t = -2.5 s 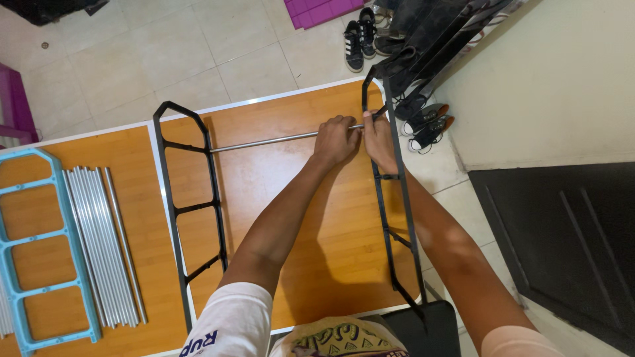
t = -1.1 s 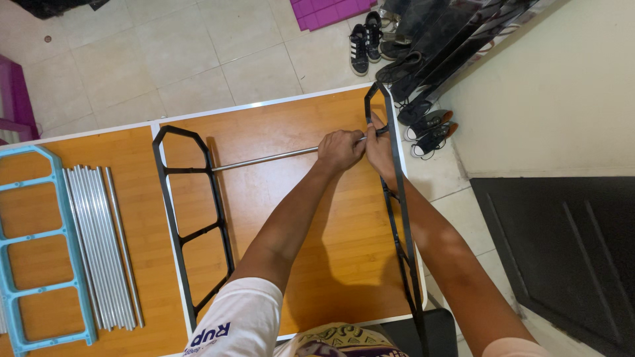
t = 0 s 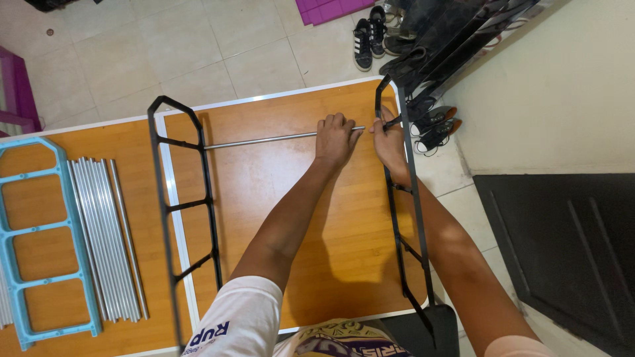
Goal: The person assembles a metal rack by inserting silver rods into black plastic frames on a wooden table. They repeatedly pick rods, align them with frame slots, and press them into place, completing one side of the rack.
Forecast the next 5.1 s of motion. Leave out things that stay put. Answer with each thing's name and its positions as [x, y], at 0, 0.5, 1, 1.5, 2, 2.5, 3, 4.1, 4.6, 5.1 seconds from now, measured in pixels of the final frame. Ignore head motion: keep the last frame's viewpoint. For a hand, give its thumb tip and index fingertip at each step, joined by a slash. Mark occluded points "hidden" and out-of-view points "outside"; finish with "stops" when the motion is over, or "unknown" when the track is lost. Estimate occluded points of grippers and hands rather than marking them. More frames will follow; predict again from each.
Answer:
black plastic side frame: [405, 208] [404, 203] [391, 199] [374, 197] [368, 197] [367, 202] [366, 205] [350, 212] stops
black plastic side frame: [189, 218] [189, 218] [189, 218] [189, 218] [189, 218] [189, 218] [189, 218] [189, 218] [189, 218] [175, 228]
left hand: [361, 132]/[354, 128] [364, 134]/[355, 125] [360, 125]/[354, 124] [350, 153]/[357, 151] [333, 161]/[335, 157] [335, 174]/[329, 169] [335, 177]/[324, 169] [213, 216]/[196, 198] [160, 162]/[149, 151] [151, 127]/[167, 143]
right hand: [377, 119]/[377, 104] [379, 117]/[374, 101] [383, 119]/[384, 107] [389, 128]/[398, 102] [399, 173]/[401, 167] [397, 179]/[402, 172] [398, 181]/[400, 175] [301, 172]/[296, 164] [252, 172]/[250, 165] [218, 155]/[218, 150]

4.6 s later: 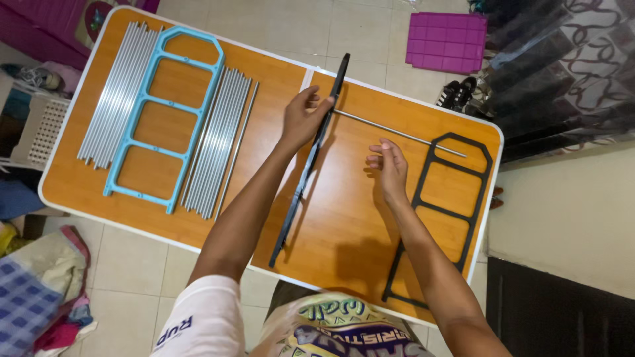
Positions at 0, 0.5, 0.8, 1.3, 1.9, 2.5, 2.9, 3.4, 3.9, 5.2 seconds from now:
black plastic side frame: [313, 164] [305, 161] [305, 162] [307, 160] [303, 158] [302, 157] [299, 158] [298, 157] [296, 153] [360, 168]
silver metal rod: [400, 133] [400, 133] [399, 135] [400, 133] [398, 135] [407, 134] [401, 127] [399, 125] [392, 121] [392, 121]
left hand: [331, 100]/[317, 87] [337, 69]/[335, 88] [337, 65]/[331, 88] [339, 64]/[326, 87] [338, 56]/[325, 87] [338, 57]/[322, 87] [335, 59]/[321, 88] [334, 60]/[320, 88] [328, 48]/[318, 77] [333, 138]/[335, 135]
right hand: [386, 147]/[380, 140] [360, 118]/[356, 115] [346, 107]/[353, 99] [330, 105]/[338, 110] [328, 106]/[329, 107] [329, 107]/[327, 107] [331, 108]/[332, 106] [330, 110]/[330, 105] [332, 121]/[338, 111] [401, 152]/[396, 155]

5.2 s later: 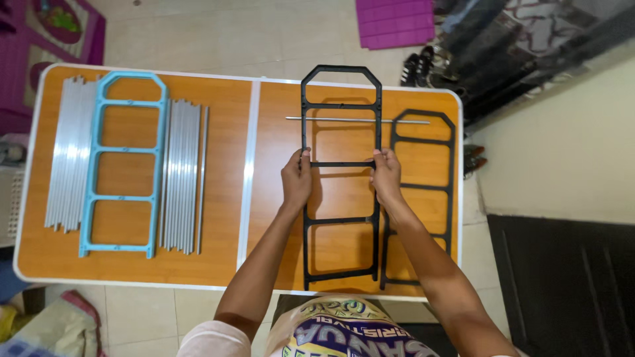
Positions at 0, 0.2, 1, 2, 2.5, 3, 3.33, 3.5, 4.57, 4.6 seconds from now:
black plastic side frame: [341, 175] [371, 180] [421, 198] stops
silver metal rod: [357, 120] [357, 120] [357, 120] [357, 120] [360, 124] [337, 119] [316, 123] [311, 127] [224, 171] [221, 173]
left hand: [307, 153]/[309, 149] [337, 155]/[339, 151] [394, 174]/[385, 168] [327, 137]/[320, 123] [322, 126]/[322, 126] [302, 120]/[299, 120] [281, 126]/[276, 126] [276, 128]/[271, 127] [195, 213]/[196, 218] [193, 216]/[195, 220]
right hand: [376, 148]/[373, 151] [406, 157]/[406, 156] [451, 178]/[455, 174] [401, 157]/[411, 147] [370, 141]/[379, 129] [365, 132]/[374, 118] [342, 131]/[350, 122] [333, 131]/[347, 132] [233, 157]/[232, 145] [228, 160]/[225, 147]

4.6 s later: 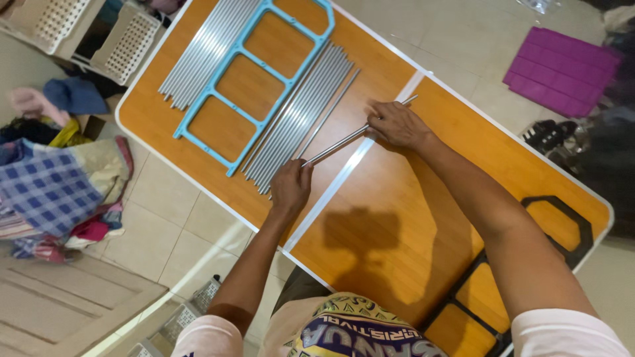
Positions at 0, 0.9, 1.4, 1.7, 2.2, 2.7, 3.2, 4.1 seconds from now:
black plastic side frame: [504, 295] [504, 295] [504, 295] [504, 295] [504, 295] [504, 295] [504, 295] [526, 289]
silver metal rod: [348, 139] [319, 132] [317, 133] [333, 137] stops
left hand: [310, 165]/[305, 168] [292, 173]/[291, 166] [295, 173]/[291, 166] [296, 171]/[292, 165] [323, 181]/[308, 156] [390, 212]/[384, 178] [471, 267]/[464, 232] [492, 277]/[494, 260]
right hand: [368, 135]/[374, 122] [338, 117]/[341, 105] [336, 121]/[339, 102] [339, 121]/[340, 98] [360, 129]/[373, 105] [454, 213]/[479, 204] [518, 291]/[545, 295] [538, 314]/[543, 316]

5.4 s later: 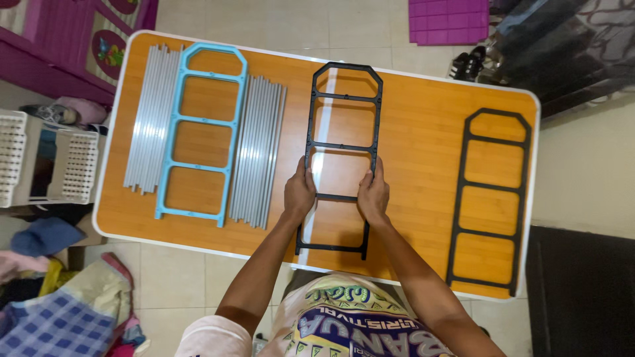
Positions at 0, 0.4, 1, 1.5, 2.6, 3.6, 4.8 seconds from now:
black plastic side frame: [491, 198] [491, 198] [491, 198] [491, 198] [491, 198] [505, 195] [490, 192]
black plastic side frame: [340, 159] [318, 151] [310, 149] [311, 147] [330, 150] stops
left hand: [309, 170]/[304, 156] [289, 162]/[282, 151] [282, 156]/[276, 146] [284, 156]/[277, 145] [359, 175]/[345, 156] [470, 193]/[455, 182] [462, 182]/[455, 178]
right hand: [368, 171]/[377, 155] [345, 163]/[353, 151] [336, 160]/[345, 150] [337, 160]/[345, 150] [418, 176]/[434, 167] [530, 207]/[552, 203] [517, 203]/[515, 193]

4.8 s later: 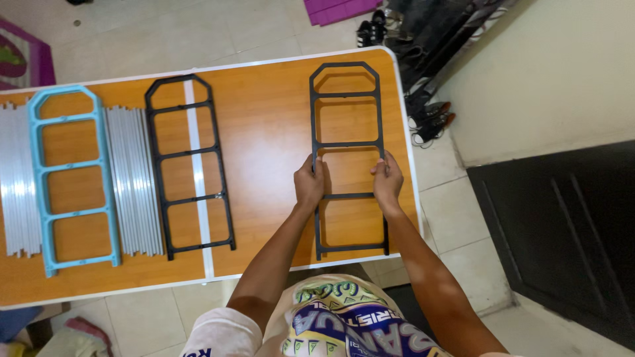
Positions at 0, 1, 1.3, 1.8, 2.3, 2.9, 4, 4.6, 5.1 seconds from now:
black plastic side frame: [348, 159] [152, 168] [122, 169] [83, 166] [42, 168] outside stops
left hand: [318, 158]/[318, 156] [177, 173]/[171, 162] [169, 176]/[163, 165] [164, 177]/[158, 168] [169, 179]/[156, 169] [196, 206]/[189, 192] [167, 215]/[161, 205] [155, 212]/[147, 201] [175, 201]/[168, 191]
right hand: [380, 160]/[381, 151] [244, 167]/[247, 161] [230, 169]/[234, 161] [225, 172]/[229, 164] [223, 173]/[234, 166] [246, 187]/[256, 176] [238, 194]/[247, 181] [242, 186]/[252, 176] [250, 179]/[261, 169]

